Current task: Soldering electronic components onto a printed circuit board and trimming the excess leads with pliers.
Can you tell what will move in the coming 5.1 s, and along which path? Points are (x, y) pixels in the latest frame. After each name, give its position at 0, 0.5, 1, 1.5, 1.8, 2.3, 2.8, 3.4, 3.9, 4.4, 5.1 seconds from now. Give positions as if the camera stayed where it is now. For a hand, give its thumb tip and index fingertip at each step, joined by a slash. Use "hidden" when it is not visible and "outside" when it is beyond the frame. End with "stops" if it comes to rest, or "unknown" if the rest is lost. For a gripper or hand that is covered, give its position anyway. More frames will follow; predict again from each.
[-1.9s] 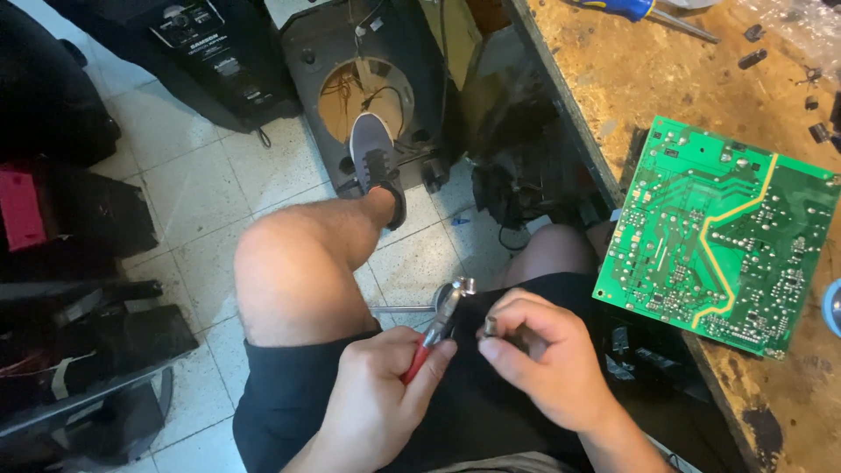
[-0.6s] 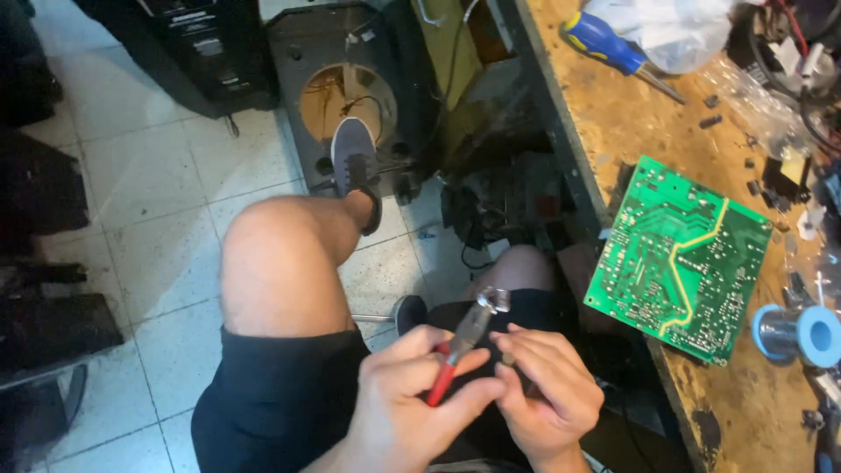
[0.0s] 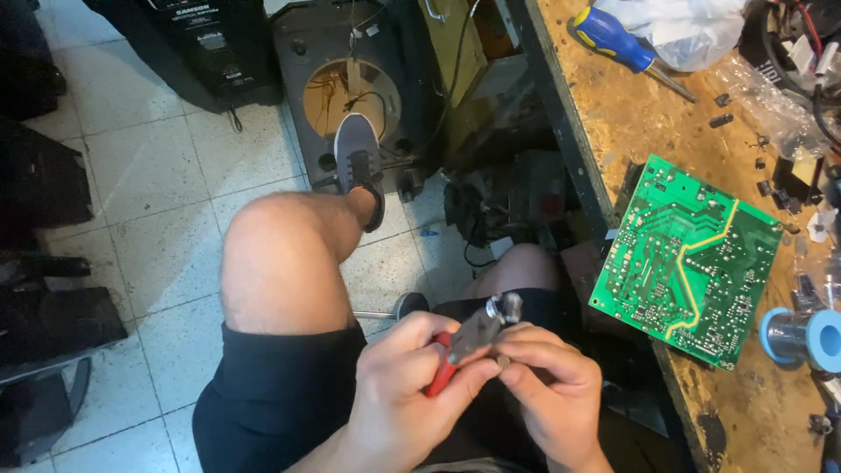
red-handled pliers: (464, 343) (451, 319) (452, 318) (454, 320) (449, 320) (441, 319) (650, 140) (663, 106) (603, 126) (446, 335) (476, 359)
torn metal capacitor casing: (505, 307) (486, 278) (484, 276) (491, 277) (487, 278) (476, 273) (713, 128) (700, 119) stops
brown capacitor core: (502, 360) (508, 367) (506, 368) (510, 369) (517, 356) (515, 373) (598, 294) (685, 213) (741, 160) stops
small black capacitor: (720, 120) (720, 120) (720, 120) (720, 120) (720, 120) (720, 120) (720, 120) (719, 117) outside (529, 411) (508, 320)
left hand: (493, 368)/(475, 358) (495, 364)/(460, 347) (495, 362)/(447, 369) (499, 366)/(456, 356) (494, 370)/(461, 344) (487, 366)/(451, 350) (636, 169)/(580, 156) (634, 109)/(623, 106) (608, 178)/(546, 180) (469, 367)/(451, 368) (477, 380)/(453, 429)
right hand: (502, 370)/(498, 352) (497, 376)/(498, 363) (498, 372)/(496, 364) (502, 379)/(499, 361) (515, 358)/(499, 356) (513, 381)/(506, 362) outside (732, 134)/(750, 111) outside (542, 415)/(531, 393) (522, 321)/(510, 310)

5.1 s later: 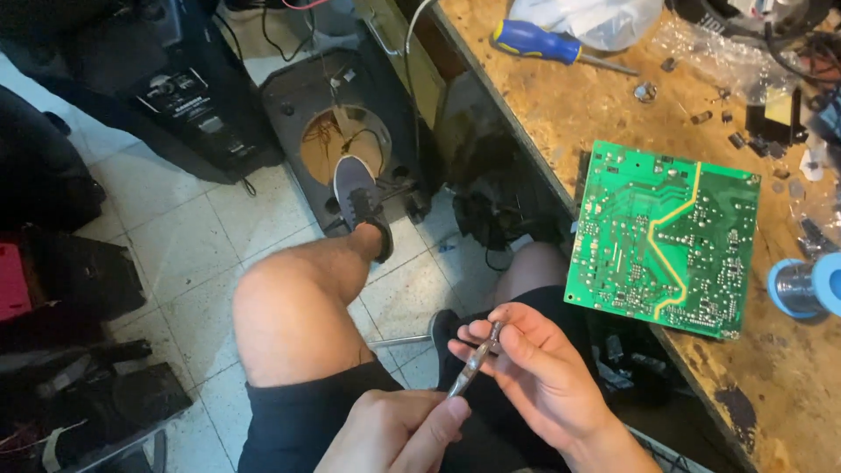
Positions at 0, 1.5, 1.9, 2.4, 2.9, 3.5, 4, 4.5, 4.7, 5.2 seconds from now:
red-handled pliers: (465, 377) (459, 356) (455, 368) (453, 372) (457, 372) (445, 357) (445, 354) (452, 367) stops
small black capacitor: (495, 331) (481, 322) (475, 334) (472, 340) (476, 347) (489, 335) (492, 336) (497, 344) stops
left hand: (467, 398)/(455, 451) (457, 369)/(446, 437) (451, 386)/(454, 437) (444, 376)/(453, 438) (450, 373)/(437, 449) (457, 373)/(419, 379) (455, 365)/(410, 378) (460, 385)/(424, 397) (463, 381)/(425, 380) (466, 376)/(421, 388)
right hand: (503, 330)/(491, 321) (490, 330)/(474, 314) (476, 333)/(468, 335) (478, 341)/(476, 345) (477, 338)/(473, 347) (497, 322)/(488, 339) (498, 325)/(489, 339) (502, 334)/(488, 342) (503, 331)/(489, 347) (511, 334)/(491, 343)

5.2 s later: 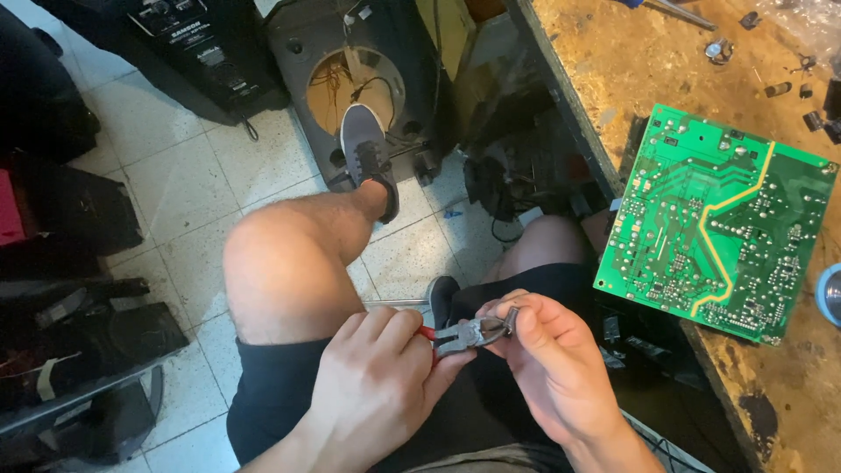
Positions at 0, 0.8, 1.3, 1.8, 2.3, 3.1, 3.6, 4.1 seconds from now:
red-handled pliers: (459, 336) (461, 346) (459, 338) (458, 345) (463, 360) (463, 353) (462, 354) (465, 361)
small black capacitor: (510, 319) (510, 325) (512, 323) (510, 330) (506, 342) (516, 343) (514, 342) (503, 343)
left hand: (470, 353)/(421, 360) (474, 368)/(435, 374) (472, 355)/(417, 357) (467, 361)/(412, 373) (473, 381)/(413, 412) (474, 380)/(415, 384) (471, 376)/(409, 386) (475, 384)/(421, 411)
right hand: (524, 313)/(500, 320) (523, 325)/(496, 321) (526, 317)/(492, 319) (538, 326)/(491, 318) (518, 318)/(512, 364) (527, 322)/(517, 367) (529, 322)/(520, 365) (518, 310)/(518, 368)

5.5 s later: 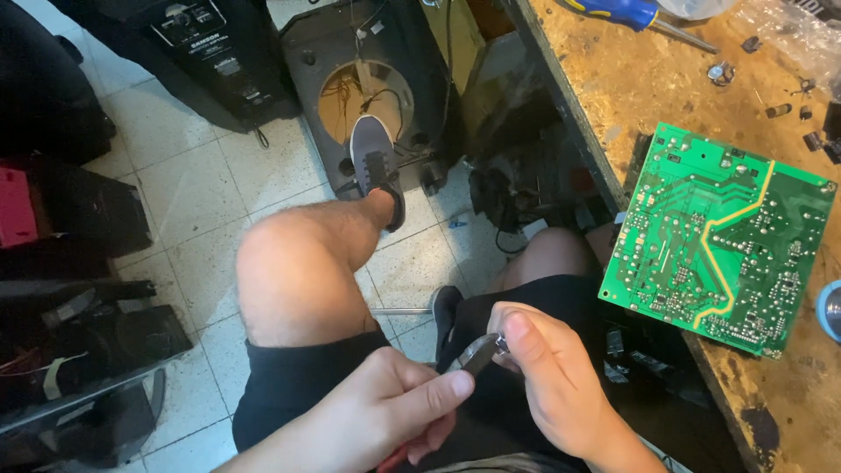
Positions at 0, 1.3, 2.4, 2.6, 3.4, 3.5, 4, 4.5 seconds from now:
red-handled pliers: (469, 361) (469, 354) (445, 339) (455, 341) (453, 349) (456, 354) (456, 353) (472, 372)
small black capacitor: (502, 344) (501, 327) (495, 321) (496, 326) (501, 333) (504, 338) (499, 336) (511, 352)
left hand: (472, 372)/(431, 449) (477, 358)/(420, 412) (458, 359)/(405, 378) (460, 360)/(408, 407) (466, 370)/(418, 382) (468, 376)/(418, 393) (469, 377)/(416, 391) (467, 383)/(446, 459)
right hand: (511, 317)/(504, 372) (512, 305)/(492, 320) (494, 291)/(526, 336) (497, 294)/(522, 344) (505, 305)/(536, 351) (509, 310)/(541, 352) (507, 307)/(542, 352) (521, 320)/(520, 373)

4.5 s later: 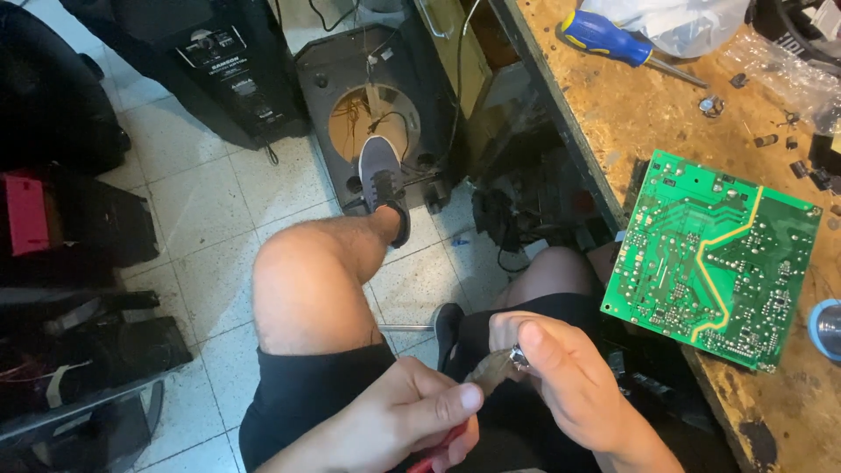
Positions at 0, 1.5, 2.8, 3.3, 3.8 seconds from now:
red-handled pliers: (482, 377) (482, 366) (474, 363) (465, 354) (464, 355)
small black capacitor: (519, 357) (515, 345) (508, 342) (504, 337) (503, 334)
left hand: (478, 387)/(456, 460) (483, 382)/(458, 449) (480, 383)/(431, 421) (478, 376)/(434, 385) (478, 379)/(429, 388)
right hand: (530, 327)/(527, 379) (530, 320)/(520, 370) (523, 318)/(511, 365) (518, 318)/(521, 363) (517, 316)/(507, 360)

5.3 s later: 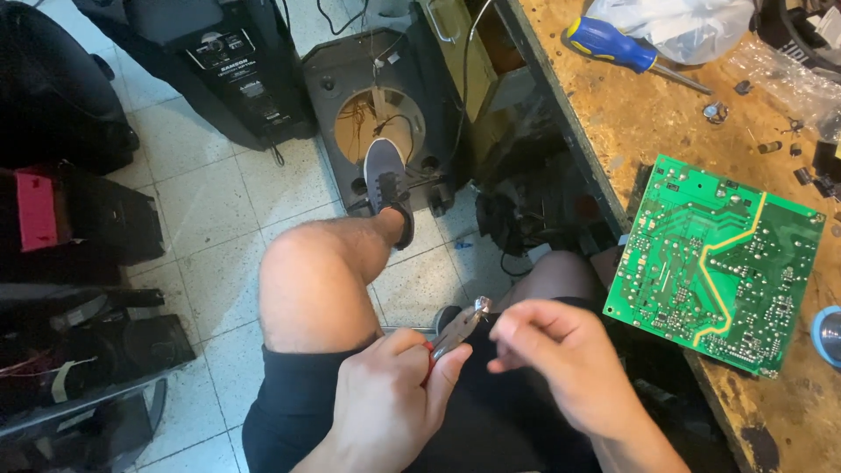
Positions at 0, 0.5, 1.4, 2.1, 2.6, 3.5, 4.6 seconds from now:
red-handled pliers: (451, 335) (453, 333) (449, 341) (460, 358) (467, 361) (473, 357) (446, 333)
small black capacitor: (482, 305) (483, 306) (484, 323) (493, 335) (494, 337) (497, 331) (468, 303)
left hand: (463, 352)/(423, 383) (463, 352)/(422, 380) (467, 356)/(419, 370) (471, 379)/(433, 397) (477, 379)/(443, 443) (479, 365)/(473, 448) (454, 351)/(432, 385)
right hand: (502, 327)/(493, 336) (485, 324)/(485, 330) (494, 319)/(498, 331) (497, 319)/(536, 351) (507, 324)/(507, 364) (511, 312)/(505, 356) (480, 356)/(482, 362)

